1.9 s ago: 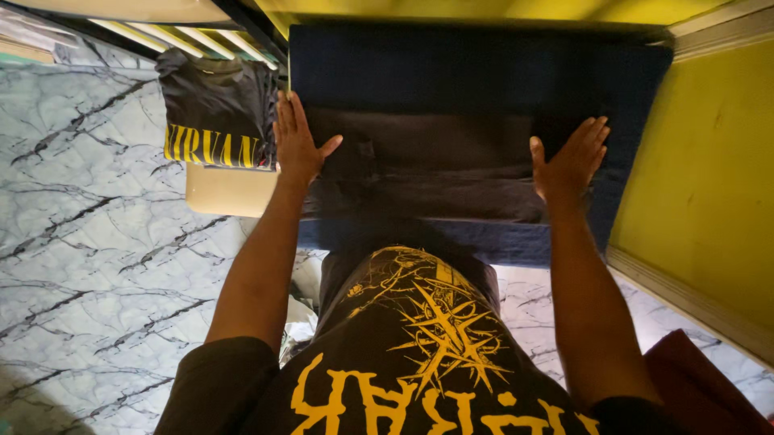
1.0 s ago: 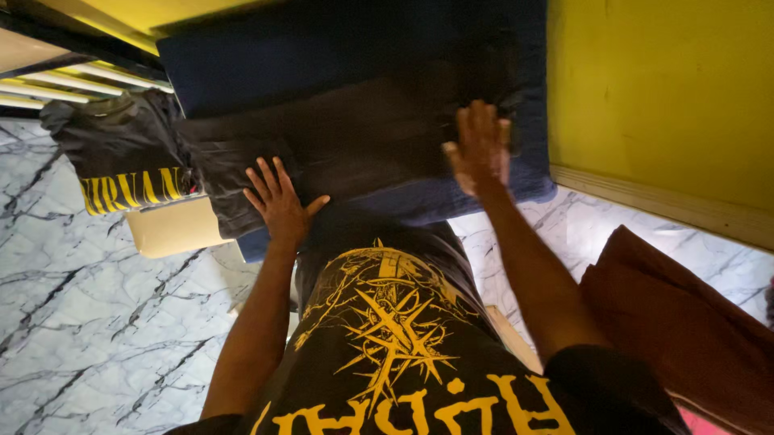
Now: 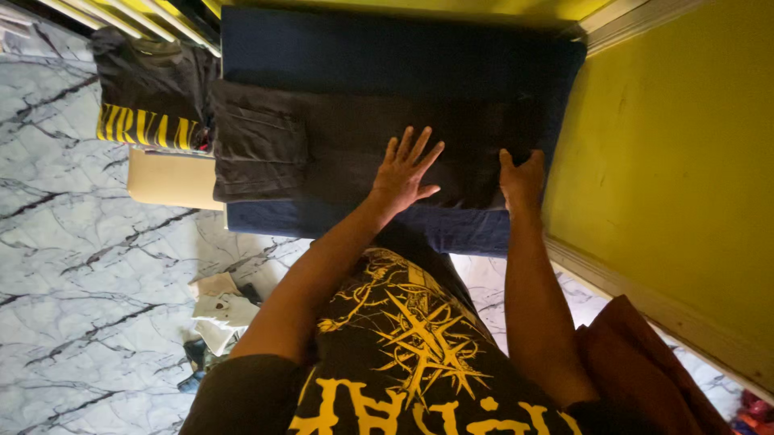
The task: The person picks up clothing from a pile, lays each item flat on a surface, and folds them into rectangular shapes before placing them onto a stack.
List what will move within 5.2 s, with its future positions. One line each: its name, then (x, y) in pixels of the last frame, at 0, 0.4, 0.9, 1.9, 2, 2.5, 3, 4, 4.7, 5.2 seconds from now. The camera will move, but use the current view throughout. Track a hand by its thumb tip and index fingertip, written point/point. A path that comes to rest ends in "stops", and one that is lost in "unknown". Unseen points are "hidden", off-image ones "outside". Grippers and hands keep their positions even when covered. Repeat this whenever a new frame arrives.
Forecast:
plain dark T-shirt: (375, 147) (367, 144) (329, 141) (323, 141) (326, 141) (322, 143) (297, 139) (253, 135) (239, 131) (243, 132)
left hand: (442, 191)/(442, 141) (441, 136)/(438, 130) (365, 143)/(359, 130) (348, 144)/(335, 124) (345, 141)/(335, 124) (349, 127)/(332, 119) (353, 139)/(342, 136) (211, 131)/(211, 126) (198, 113)/(171, 89) (231, 145)/(220, 113)
right hand: (502, 151)/(526, 151) (486, 138)/(503, 125) (390, 198)/(400, 171) (394, 158)/(409, 151) (396, 157)/(425, 143) (374, 180)/(403, 147) (353, 169)/(361, 152) (247, 163)/(268, 123) (236, 129)/(259, 96) (243, 130)/(261, 93)

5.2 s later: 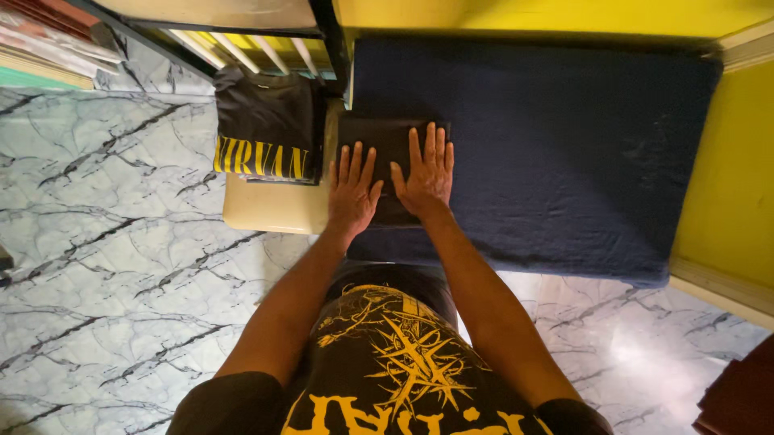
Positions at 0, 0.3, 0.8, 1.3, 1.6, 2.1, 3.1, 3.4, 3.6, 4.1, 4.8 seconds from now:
plain dark T-shirt: (393, 167) (392, 169) (387, 169) (458, 117) (454, 160) (453, 162) (452, 164) (453, 160) (453, 160) (453, 164) (255, 118)
left hand: (381, 180)/(371, 149) (382, 181)/(371, 150) (349, 155)/(364, 161) (412, 109)/(428, 110) (396, 186)/(398, 172) (402, 205)/(393, 202) (393, 201)/(383, 201) (426, 175)/(414, 138) (430, 174)/(418, 138) (416, 154)/(397, 157) (209, 115)/(197, 112)
right hand: (394, 165)/(415, 129) (405, 171)/(453, 140) (394, 182)/(394, 166) (473, 193)/(451, 162) (452, 226)/(432, 204) (489, 213)/(498, 212) (494, 221)/(508, 215) (463, 177)/(493, 150) (455, 171)/(482, 142) (489, 163)/(492, 161) (282, 123)/(299, 102)

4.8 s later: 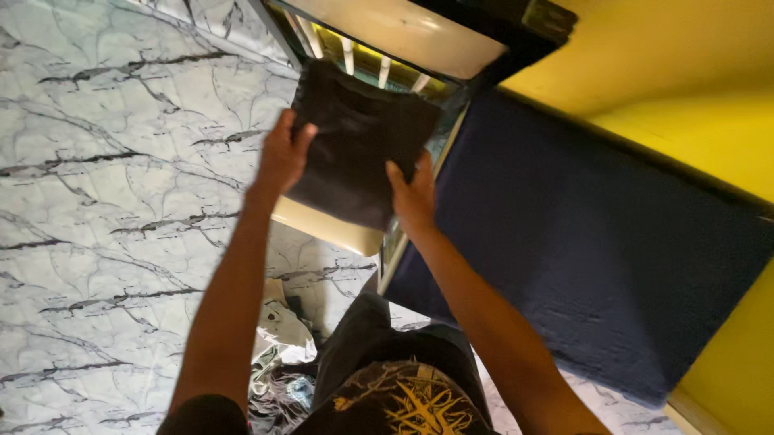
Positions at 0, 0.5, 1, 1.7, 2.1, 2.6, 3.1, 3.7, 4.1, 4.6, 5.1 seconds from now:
plain dark T-shirt: (357, 143) (346, 124) (337, 136) stops
dark Metallica T-shirt: hidden hidden hidden (303, 400) (303, 400) (303, 400) (303, 400) (303, 400) (303, 400) (305, 395) outside
left hand: (313, 126)/(298, 116) (299, 108)/(288, 96) (332, 145)/(324, 119) (335, 295)/(304, 280) outside outside outside outside outside (316, 421)/(314, 427) outside
right hand: (389, 164)/(411, 145) (370, 143)/(395, 128) (335, 168)/(343, 136) (357, 305)/(346, 273) (370, 410)/(348, 396) outside outside outside (284, 388)/(285, 382) (277, 398)/(273, 395) outside

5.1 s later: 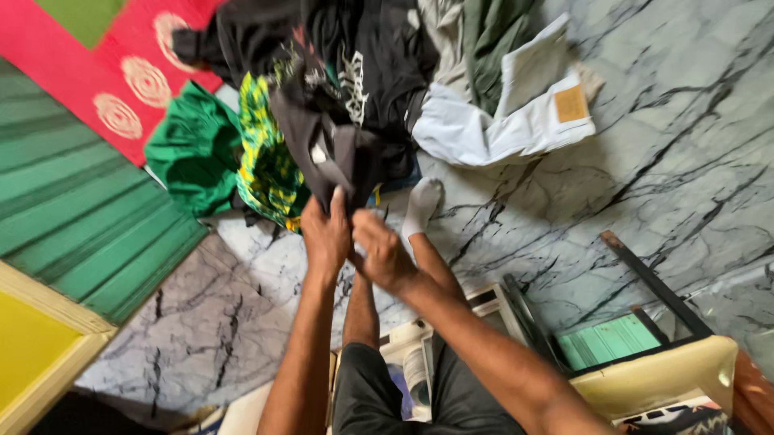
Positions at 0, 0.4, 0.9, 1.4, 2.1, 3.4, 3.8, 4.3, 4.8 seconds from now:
dark Metallica T-shirt: (329, 145) (361, 256) outside outside outside outside outside outside outside
left hand: (342, 190)/(340, 190) (348, 385)/(349, 367) outside outside outside outside outside outside outside
right hand: (340, 248)/(354, 235) (413, 320)/(425, 285) outside outside outside outside outside outside outside

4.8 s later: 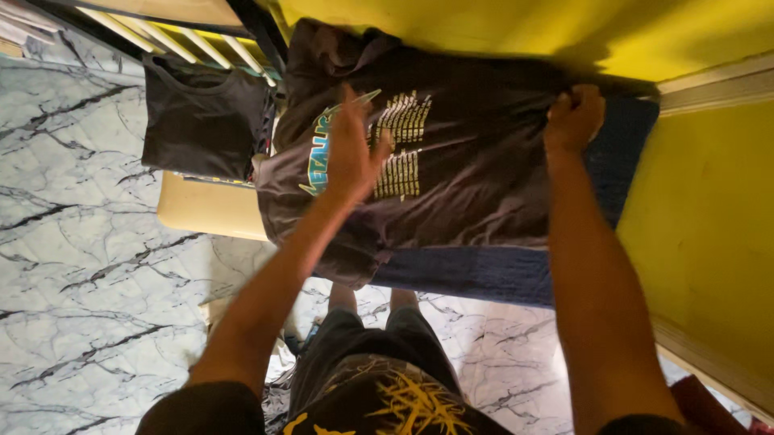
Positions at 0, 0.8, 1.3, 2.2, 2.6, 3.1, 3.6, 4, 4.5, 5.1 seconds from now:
dark Metallica T-shirt: (423, 151) (422, 153) (434, 182) (438, 161) (436, 158) (448, 168) (434, 178) (434, 187) (440, 186) (442, 188)
left hand: (390, 134)/(356, 94) (335, 281)/(336, 279) (358, 304)/(335, 299) (305, 191)/(256, 206) (262, 200)/(258, 204) (275, 209)/(267, 213) (292, 255)/(281, 264) (289, 262)/(280, 264) (318, 286)/(277, 275) (346, 260)/(331, 233)
right hand: (567, 95)/(574, 95) (538, 260)/(543, 259) (508, 273)/(519, 274) (284, 117)/(277, 96) (288, 126)/(285, 113) (329, 185)/(326, 156) (554, 272)/(585, 277) (557, 292)/(568, 298) (549, 295)/(609, 279) (463, 263)/(494, 233)

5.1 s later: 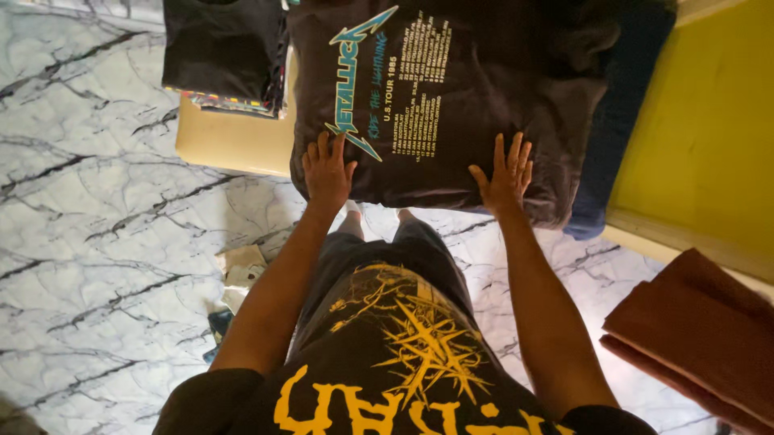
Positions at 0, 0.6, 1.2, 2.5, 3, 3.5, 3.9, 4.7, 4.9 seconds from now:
dark Metallica T-shirt: (447, 97) (447, 97) (448, 104) (458, 75) (455, 65) stops
left hand: (355, 165)/(341, 134) (374, 199)/(348, 168) (394, 228)/(378, 205) (333, 159)/(321, 162) (328, 104)/(299, 98) (297, 121)/(289, 120) (321, 93)/(301, 88) (304, 105)/(288, 106) (298, 122)/(286, 133)
right hand: (470, 168)/(502, 136) (488, 219)/(521, 156) (529, 229)/(532, 225) (588, 161)/(587, 156) (575, 139)/(594, 139) (595, 165)/(595, 168) (586, 158)/(595, 164) (569, 158)/(596, 153) (575, 161)/(587, 170)

